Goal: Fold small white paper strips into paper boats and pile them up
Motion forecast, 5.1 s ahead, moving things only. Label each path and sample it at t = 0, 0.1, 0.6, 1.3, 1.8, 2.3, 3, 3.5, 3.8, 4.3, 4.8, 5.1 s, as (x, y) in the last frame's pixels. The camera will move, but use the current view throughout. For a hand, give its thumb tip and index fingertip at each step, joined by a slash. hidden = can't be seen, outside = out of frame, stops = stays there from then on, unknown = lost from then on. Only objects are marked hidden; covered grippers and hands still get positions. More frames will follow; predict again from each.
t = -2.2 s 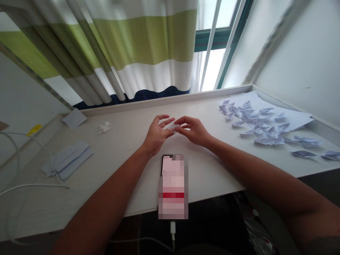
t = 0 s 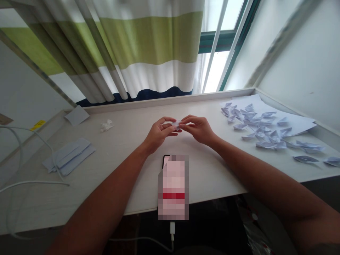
left hand: (180, 127)/(176, 122) (182, 129)/(177, 124) (183, 126)/(178, 127) (182, 125)/(178, 128) (182, 126)/(178, 128) (181, 127)/(176, 123) (179, 123)/(178, 125) (180, 125)/(179, 128) (181, 127)/(177, 129) (183, 130)/(180, 134) (182, 129)/(182, 121) (182, 128)/(182, 123)

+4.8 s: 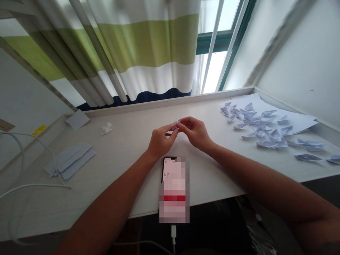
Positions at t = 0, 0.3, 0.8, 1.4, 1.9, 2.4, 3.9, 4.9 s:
left hand: (181, 130)/(181, 123) (181, 130)/(181, 125) (180, 128)/(178, 126) (183, 129)/(173, 118) (181, 129)/(178, 128) (175, 122)/(172, 124) (181, 127)/(177, 126) (180, 129)/(178, 125)
right hand: (176, 125)/(179, 124) (176, 127)/(178, 127) (175, 130)/(174, 130) (175, 127)/(176, 128) (175, 129)/(177, 133) (180, 120)/(181, 124) (177, 127)/(179, 127) (178, 127)/(176, 121)

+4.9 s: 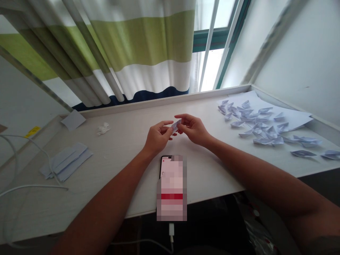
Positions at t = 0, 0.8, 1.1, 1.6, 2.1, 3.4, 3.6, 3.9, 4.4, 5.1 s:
small white folded paper boat: (175, 126) (175, 130) (175, 130) (173, 132) (203, 113) hidden hidden hidden hidden hidden
small white paper strip: hidden hidden hidden hidden hidden hidden hidden hidden (59, 172) (119, 126)
left hand: (177, 127)/(176, 123) (173, 130)/(175, 128) (174, 133)/(176, 132) (173, 131)/(176, 130) (204, 116)/(200, 115) (171, 101)/(173, 102) (109, 125)/(111, 129) (29, 169)/(30, 166) (45, 172)/(53, 166) (105, 124)/(115, 131)
right hand: (175, 126)/(174, 120) (174, 133)/(171, 128) (174, 132)/(173, 129) (174, 128)/(174, 131) (206, 111)/(205, 113) (210, 90)/(210, 98) (147, 117)/(139, 120) (65, 166)/(58, 165) (70, 170)/(72, 168) (122, 121)/(128, 128)

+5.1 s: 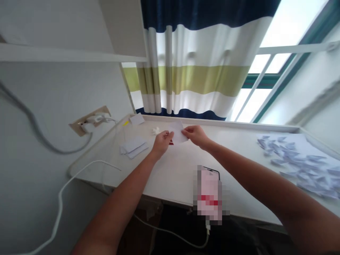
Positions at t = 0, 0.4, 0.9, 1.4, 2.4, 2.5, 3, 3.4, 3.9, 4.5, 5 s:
small white paper strip: (178, 132) (216, 145) (216, 147) (219, 146) (219, 148) (219, 149) (218, 144) (216, 144) (213, 141) (215, 146) (218, 146)
left hand: (176, 130)/(174, 135) (214, 139)/(211, 139) (216, 145)/(212, 137) (219, 147)/(214, 149) (219, 148)/(213, 150) (219, 149)/(214, 150) (217, 144)/(212, 147) (218, 144)/(213, 147) (217, 144)/(211, 142) (217, 151)/(213, 147) (218, 146)/(215, 143)
right hand: (180, 130)/(181, 135) (220, 140)/(219, 140) (218, 144)/(218, 145) (223, 141)/(220, 146) (225, 141)/(221, 148) (225, 140)/(222, 149) (220, 145)/(222, 156) (219, 144)/(223, 156) (218, 150)/(214, 146) (220, 145)/(217, 144) (222, 145)/(219, 144)

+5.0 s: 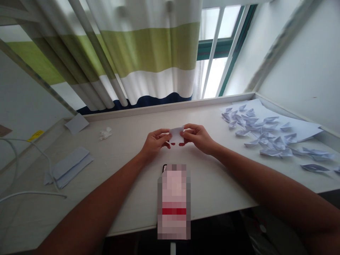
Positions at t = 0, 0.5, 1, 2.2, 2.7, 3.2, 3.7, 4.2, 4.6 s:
small white paper strip: (176, 135) (176, 138) (176, 144) (181, 137) (183, 139) (181, 136) (183, 137) (179, 132) (178, 132)
left hand: (174, 136)/(174, 133) (176, 138)/(175, 133) (179, 139)/(174, 142) (181, 136)/(182, 138) (185, 139)/(190, 143) (184, 137)/(186, 139) (187, 140)/(189, 142) (180, 132)/(182, 136) (180, 134)/(183, 140)
right hand: (179, 134)/(177, 133) (177, 137)/(177, 133) (175, 140)/(178, 145) (178, 136)/(178, 135) (178, 132)/(181, 137) (179, 130)/(177, 139) (177, 134)/(179, 139) (175, 136)/(180, 137) (176, 137)/(178, 137)

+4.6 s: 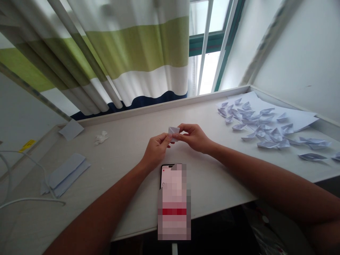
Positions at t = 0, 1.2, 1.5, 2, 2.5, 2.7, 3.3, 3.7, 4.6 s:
small white paper strip: (174, 132) (173, 129) (173, 130) (174, 131) (174, 131) (174, 131) (171, 134) (172, 136) (170, 141)
left hand: (175, 134)/(179, 139) (171, 132)/(170, 128) (176, 135)/(172, 131) (178, 135)/(168, 131) (177, 134)/(175, 135) (176, 134)/(175, 135) (171, 133)/(170, 130) (172, 134)/(171, 134) (174, 136)/(169, 133)
right hand: (171, 137)/(174, 137) (172, 137)/(170, 135) (173, 131)/(174, 132) (173, 133)/(178, 130) (173, 132)/(175, 131) (171, 134)/(179, 137) (171, 136)/(168, 140) (169, 142)/(169, 140) (170, 139)/(175, 137)

